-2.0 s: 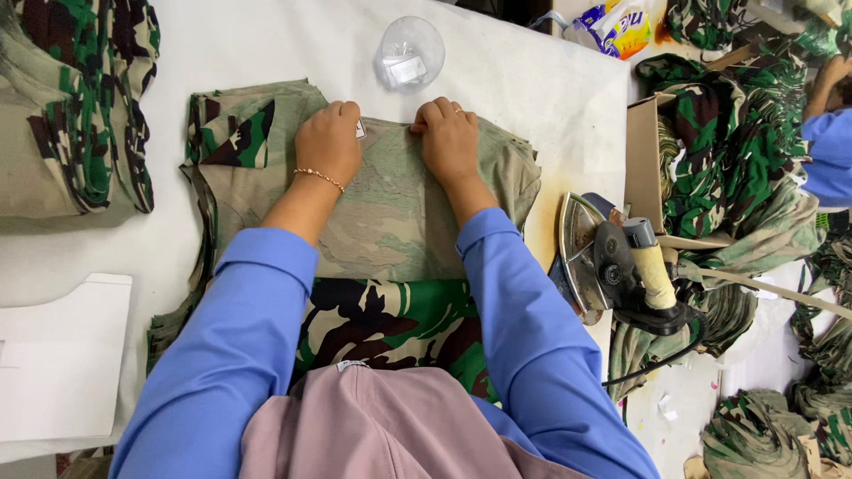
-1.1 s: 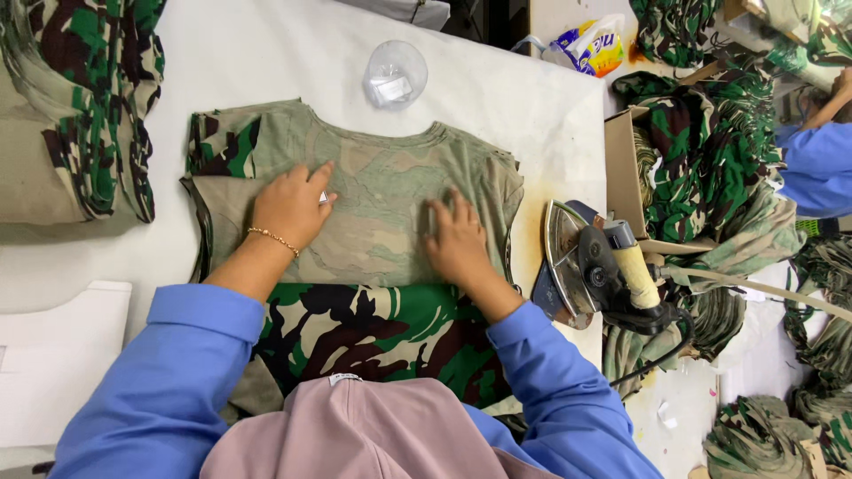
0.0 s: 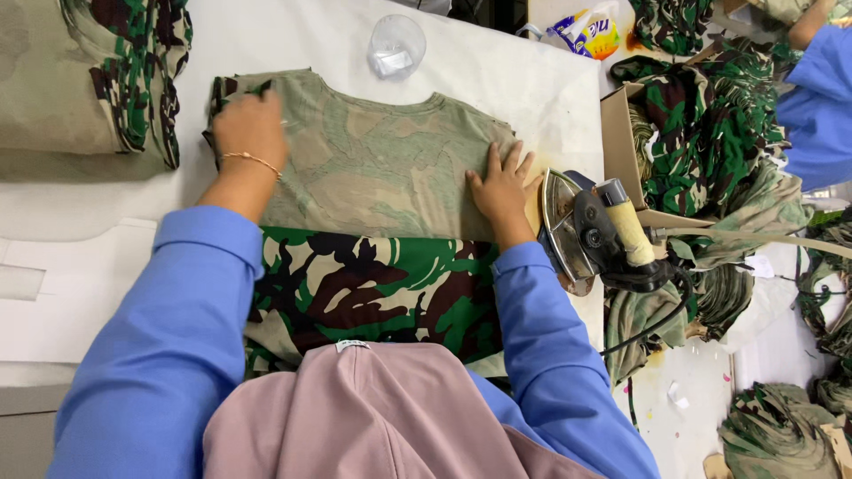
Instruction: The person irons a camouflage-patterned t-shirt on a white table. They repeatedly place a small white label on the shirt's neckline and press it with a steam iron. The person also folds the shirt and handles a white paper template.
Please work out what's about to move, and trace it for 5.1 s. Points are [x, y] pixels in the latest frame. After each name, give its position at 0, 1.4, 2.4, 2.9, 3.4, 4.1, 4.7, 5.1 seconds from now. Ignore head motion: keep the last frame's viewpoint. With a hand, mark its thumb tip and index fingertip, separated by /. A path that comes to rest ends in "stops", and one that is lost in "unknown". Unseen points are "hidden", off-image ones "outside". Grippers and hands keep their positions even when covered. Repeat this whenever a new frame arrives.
steam iron: [599, 232] [599, 232] [599, 232] [599, 232] [599, 232] [578, 227] [391, 129] [467, 183]
small white size label: hidden [358, 283] [390, 142] stops
stack of white labels: hidden [342, 279] [362, 148] [363, 146] [364, 145] [220, 229] [182, 291] [210, 280]
left hand: [269, 112]/[266, 115] [366, 288]/[370, 236] [374, 165]/[372, 145] [373, 156]/[370, 134] [370, 156]/[370, 133] [242, 222]/[242, 208] [208, 277]/[209, 268] [236, 264]/[240, 256]
right hand: [467, 174]/[492, 145] [365, 278]/[366, 269] [399, 144]/[402, 135] [386, 148]/[391, 130] [392, 154]/[397, 133] [570, 205]/[599, 190] [363, 71]/[394, 73] [443, 126]/[472, 126]

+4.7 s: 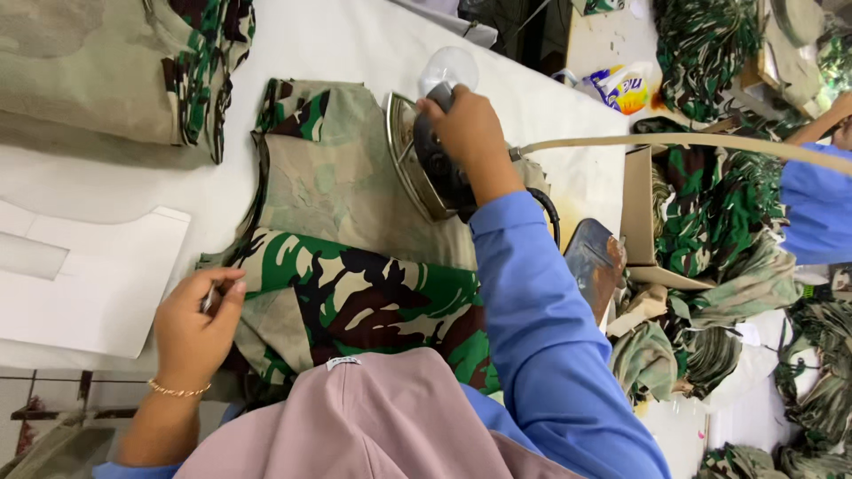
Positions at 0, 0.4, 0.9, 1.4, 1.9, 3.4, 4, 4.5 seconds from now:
steam iron: [434, 157] [498, 221] [589, 282] [601, 283] stops
stack of white labels: [210, 298] [244, 292] [270, 308] hidden hidden [412, 183] hidden hidden
camouflage t-shirt panel: [373, 306] [373, 306] [373, 306] [359, 294] [389, 264] [407, 199] [411, 193] [409, 188]
left hand: [238, 287]/[239, 276] [271, 279]/[277, 271] [293, 296]/[294, 291] [252, 285]/[245, 296] [262, 205]/[260, 205] [416, 181]/[415, 171] [391, 164]/[409, 138] [370, 121]/[373, 119]
right hand: [422, 101]/[450, 106] [489, 166]/[513, 168] [590, 251]/[639, 235] [380, 370]/[381, 324] [539, 295]/[528, 293] [424, 197]/[426, 169] [452, 180]/[465, 145] [472, 164]/[483, 136]

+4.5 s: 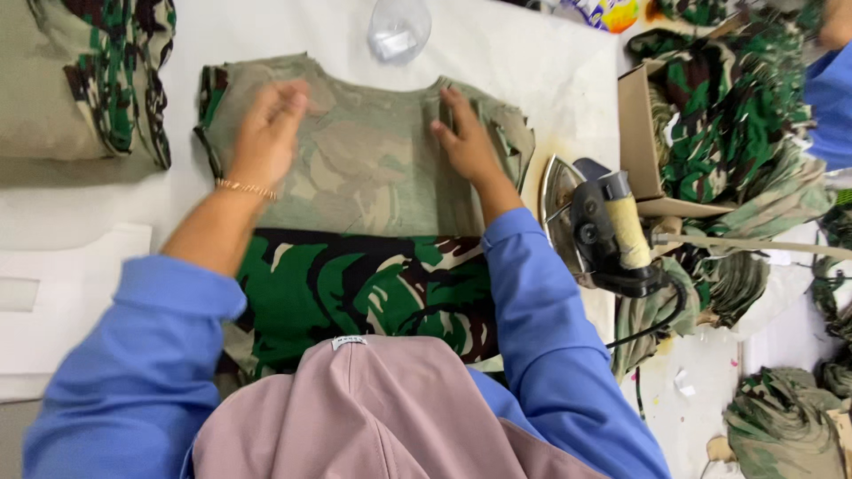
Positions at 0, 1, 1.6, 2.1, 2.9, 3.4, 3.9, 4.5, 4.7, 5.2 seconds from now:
small white size label: hidden [378, 279] [384, 279] [385, 281] [384, 277] [379, 279] [386, 286] [388, 284] [384, 285] [398, 210]
stack of white labels: hidden [352, 277] [335, 289] [332, 290] [335, 284] [330, 278] [333, 282] [333, 281] [332, 280] [319, 246]
left hand: [302, 96]/[309, 93] [371, 280]/[371, 267] [367, 285]/[380, 265] [365, 280]/[379, 267] [365, 276]/[377, 264] [377, 278]/[368, 270] [374, 278]/[373, 274] [372, 277]/[372, 274] [367, 272]/[371, 272] [327, 235]/[338, 233]
right hand: [436, 124]/[443, 91] [407, 283]/[392, 277] [400, 268]/[408, 255] [404, 272]/[409, 256] [402, 264]/[407, 265] [375, 292]/[375, 269] [380, 294]/[381, 274] [379, 293]/[379, 271] [380, 293]/[379, 270] [399, 210]/[399, 203]

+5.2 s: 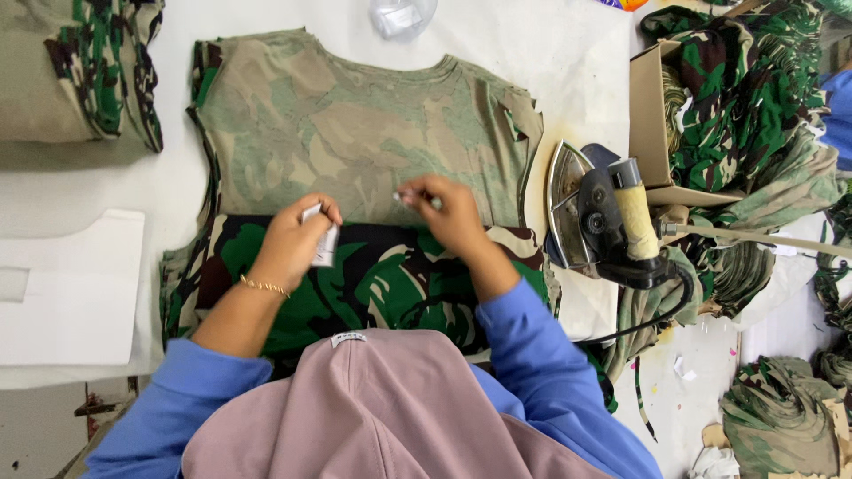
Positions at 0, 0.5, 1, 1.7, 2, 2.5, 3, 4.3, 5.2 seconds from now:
steam iron: [606, 216] [606, 216] [606, 216] [606, 216] [602, 212] [456, 149] [461, 136] [610, 214] [610, 214]
small white size label: [403, 198] [389, 124] stops
stack of white labels: [321, 236] [356, 120] [362, 123] [339, 122] [214, 184] [172, 267] [198, 264] [356, 334] [288, 338]
camouflage t-shirt panel: [373, 279] [373, 279] [373, 279] [373, 279] [373, 279] [373, 279] [373, 279] [377, 250] [376, 255]
left hand: [329, 224]/[341, 222] [370, 131]/[365, 100] [374, 132]/[374, 105] [357, 131]/[355, 106] [250, 185]/[253, 164] [192, 260]/[204, 223] [219, 251]/[235, 222] [357, 343]/[356, 326] [301, 354]/[298, 337]
right hand: [404, 198]/[404, 190] [401, 142]/[404, 104] [400, 135]/[401, 110] [456, 123]/[461, 101] [616, 174]/[617, 174] [436, 122]/[458, 80] [444, 77]/[466, 67] [411, 292]/[417, 295] [407, 332]/[401, 329]

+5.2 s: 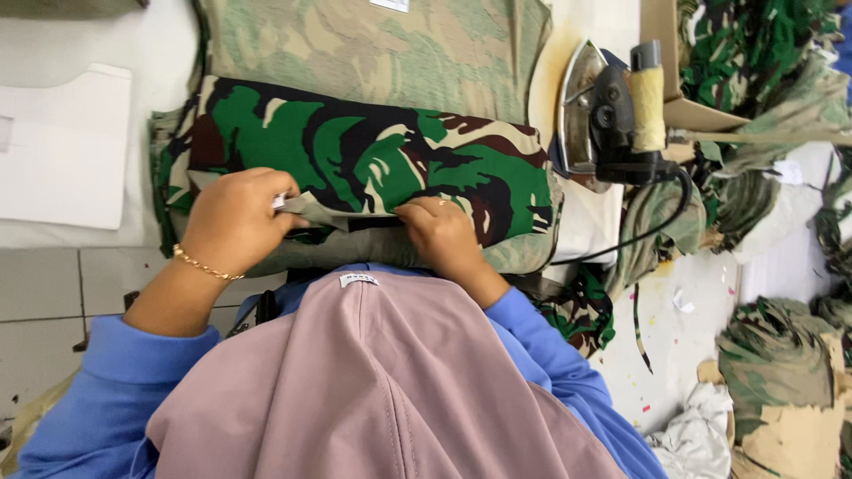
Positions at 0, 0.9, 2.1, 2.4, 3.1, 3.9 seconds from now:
stack of white labels: [280, 202] [249, 123] outside [344, 46] outside hidden
camouflage t-shirt panel: [373, 160] [389, 133] [377, 27] [384, 3] [374, 18] [369, 17]
left hand: [294, 222]/[291, 203] [262, 137]/[264, 117] outside [360, 46]/[350, 34] outside outside
right hand: [404, 217]/[398, 213] [560, 155]/[551, 151] outside [415, 73]/[413, 31] [398, 6]/outside [421, 33]/outside

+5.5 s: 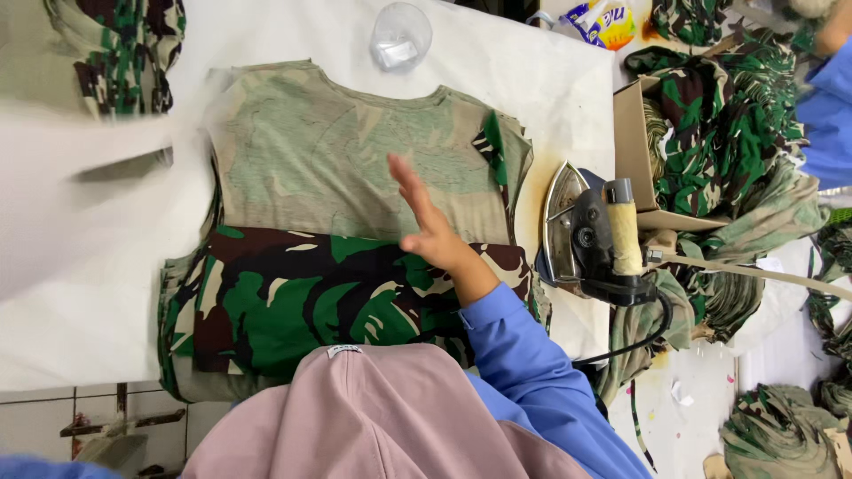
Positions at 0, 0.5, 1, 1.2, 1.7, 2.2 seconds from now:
white paper template: [67, 186] [386, 156] [378, 146] stops
stack of white labels: hidden hidden [285, 154] [284, 154] [319, 203] [351, 234]
left hand: [79, 166]/[41, 149] [305, 168]/[290, 148] [301, 161]/[288, 144] [300, 161]/[288, 145] [321, 158]/[346, 152] [350, 190]/[377, 187]
right hand: [401, 249]/[400, 161] [453, 176]/[470, 148] [452, 161]/[465, 135] [450, 162]/[465, 135] [443, 163]/[442, 152] [352, 240]/[356, 231]

